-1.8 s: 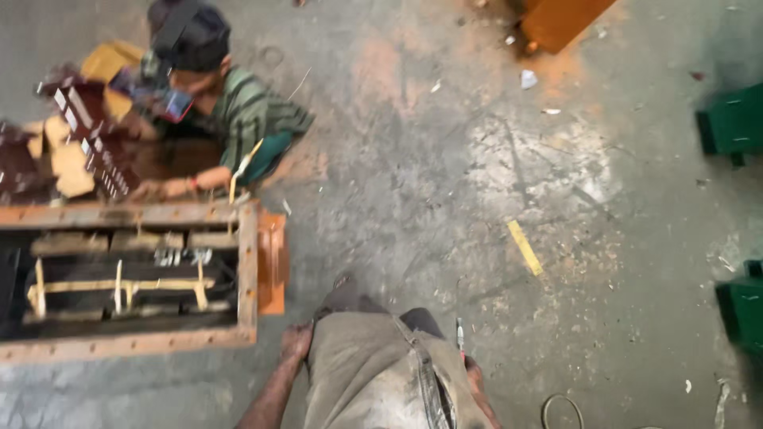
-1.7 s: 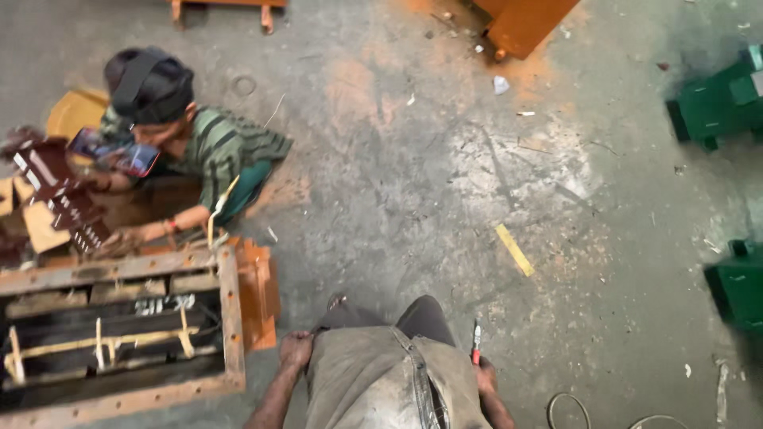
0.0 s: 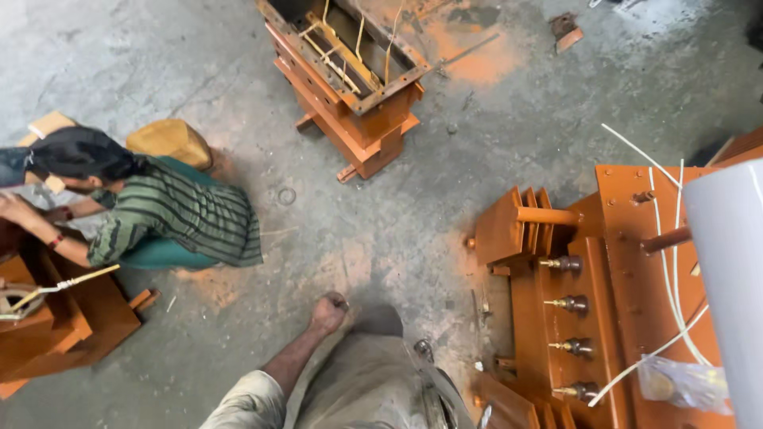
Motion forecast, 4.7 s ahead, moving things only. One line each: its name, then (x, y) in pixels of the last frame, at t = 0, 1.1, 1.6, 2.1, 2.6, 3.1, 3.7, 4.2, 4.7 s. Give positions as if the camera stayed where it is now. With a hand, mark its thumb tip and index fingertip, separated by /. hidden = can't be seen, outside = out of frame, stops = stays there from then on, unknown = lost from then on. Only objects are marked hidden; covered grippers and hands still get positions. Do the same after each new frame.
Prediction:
red-handled pliers: (484, 418) (522, 130) (545, 66) (456, 70) (447, 60) (441, 55) (464, 22) outside outside
paper-wrapped lead wire: (391, 43) outside outside outside outside outside (431, 5) outside outside
left hand: (351, 302)/(350, 302) (388, 68)/(376, 63) (391, 64)/(383, 65) (390, 86)/(391, 89) (407, 92)/(405, 104) (410, 85)/(406, 103) (412, 82)/(410, 88) (437, 44)/(440, 37) (419, 33)/(417, 28)
right hand: (471, 397)/(479, 396) (516, 130)/(517, 131) (532, 64)/(532, 68) (448, 77)/(446, 74) (436, 63)/(438, 67) (434, 50)/(433, 52) (465, 9)/(460, 15) outside outside

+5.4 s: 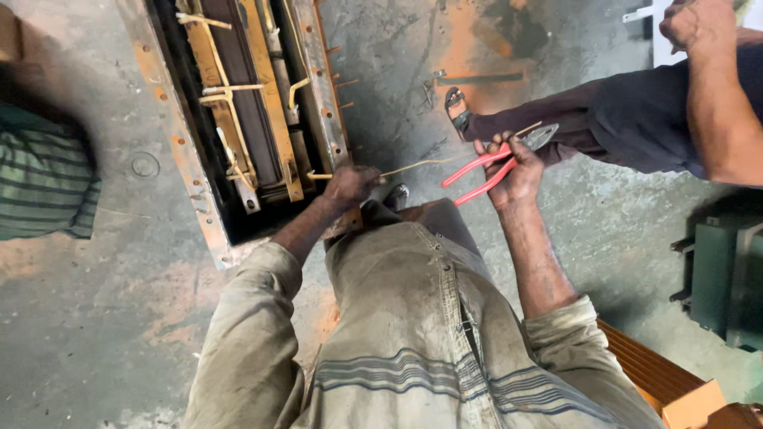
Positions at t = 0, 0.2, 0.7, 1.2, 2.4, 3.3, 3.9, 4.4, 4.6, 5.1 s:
red-handled pliers: (505, 158) (506, 169) (498, 150) (510, 169) (501, 236) (479, 200) (480, 188) (474, 190) (468, 183) (534, 157)
paper-wrapped lead wire: (427, 162) (435, 163) (434, 163) (452, 156) (406, 167) (405, 167) (400, 173) (396, 173) (399, 170) (397, 152)
left hand: (380, 180)/(381, 174) (424, 175)/(426, 165) (434, 167)/(435, 160) (454, 163)/(442, 163) (469, 165)/(465, 161) (467, 163)/(466, 161) (467, 171)/(466, 168) (464, 171)/(463, 168) (460, 167)/(459, 164) (315, 95)/(303, 88)
right hand: (515, 138)/(508, 136) (520, 145)/(514, 144) (513, 121)/(505, 121) (528, 148)/(521, 147) (490, 257)/(489, 237) (465, 226)/(472, 218) (467, 214)/(475, 210) (460, 215)/(466, 198) (455, 211)/(459, 201) (525, 168)/(517, 153)

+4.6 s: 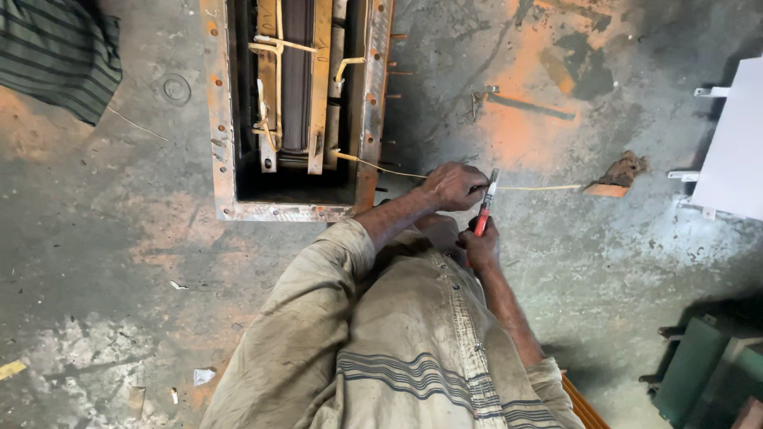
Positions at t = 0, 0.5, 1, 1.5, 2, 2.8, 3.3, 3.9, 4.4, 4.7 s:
red-handled pliers: (485, 209) (559, 204) (548, 208) (546, 166) (531, 174) (511, 130) (542, 121) (547, 110) (536, 126) (521, 117)
paper-wrapped lead wire: (421, 176) (432, 159) stops
paper-wrapped lead wire: (355, 61) (355, 61) (348, 18) (462, 47) (489, 17) (430, 63) (441, 62) stops
left hand: (482, 192)/(482, 188) (361, 76)/(352, 66) (363, 60)/(360, 45) (364, 69)/(362, 51) (420, 61)/(426, 38) (493, 83)/(489, 79) (501, 78)/(502, 69) stops
right hand: (463, 232)/(470, 223) (546, 212)/(543, 194) (535, 221)/(532, 196) (529, 187)/(528, 160) (517, 194)/(530, 173) (494, 153)/(502, 150) (524, 137)/(531, 141) (532, 120)/(534, 123) (519, 137)/(523, 142) (505, 129)/(507, 131)

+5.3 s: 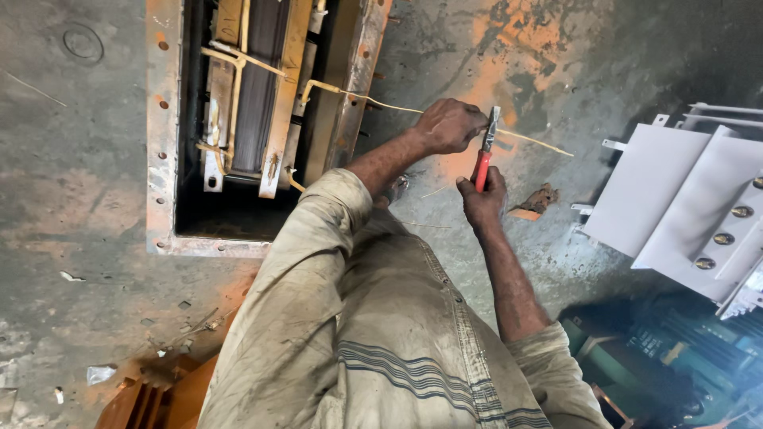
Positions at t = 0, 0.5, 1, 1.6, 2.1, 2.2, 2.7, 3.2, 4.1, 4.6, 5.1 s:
red-handled pliers: (485, 151) (486, 148) (473, 130) (547, 156) (537, 166) (541, 147) outside outside (520, 81) (533, 37) (542, 31)
paper-wrapped lead wire: (417, 112) (417, 108) (416, 103) (442, 131) stops
left hand: (475, 132)/(477, 130) (474, 129)/(480, 125) (470, 118)/(477, 109) outside outside outside outside outside outside/(503, 0) (523, 9)/(531, 7) outside
right hand: (461, 178)/(474, 182) (464, 175)/(481, 174) (453, 170)/(462, 161) (540, 155)/(528, 148) (532, 164)/(525, 160) (535, 143)/(529, 137) outside outside (505, 107)/(512, 113) (513, 64)/(513, 64) (515, 68)/(538, 57)

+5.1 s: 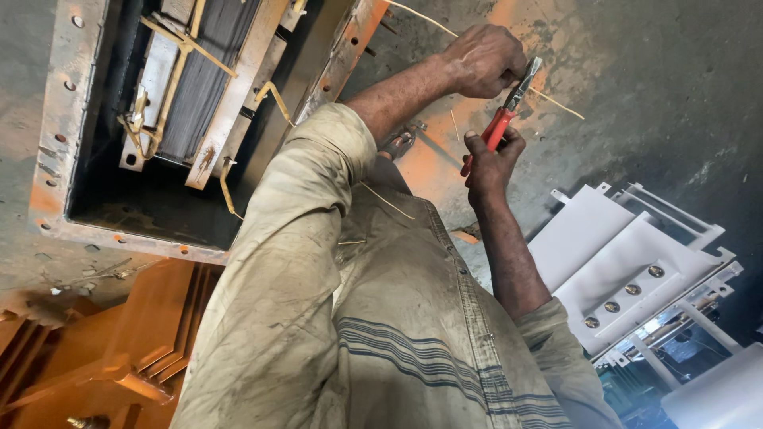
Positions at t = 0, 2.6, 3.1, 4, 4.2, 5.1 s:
red-handled pliers: (504, 113) (494, 79) (483, 48) (498, 255) (480, 261) (250, 313)
paper-wrapped lead wire: (453, 35) hidden (395, 2) outside stops
right hand: (471, 139)/(495, 134) (460, 98)/(485, 43) (435, 85)/(435, 49) (469, 273)/(473, 241) (464, 278)/(459, 252) (260, 317)/(248, 316)

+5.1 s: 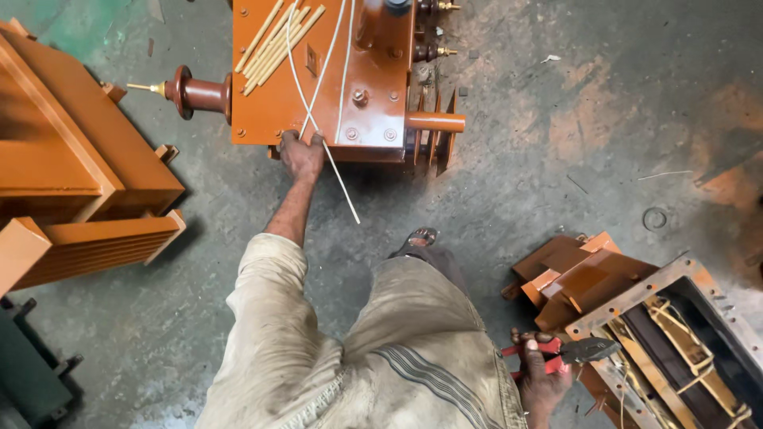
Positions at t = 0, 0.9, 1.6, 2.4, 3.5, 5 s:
red-handled pliers: (560, 354) outside outside outside outside outside
long white insulating sleeve: (314, 125) hidden outside outside outside outside
right hand: (532, 344)/(542, 338) (557, 413)/(562, 403) outside outside outside outside

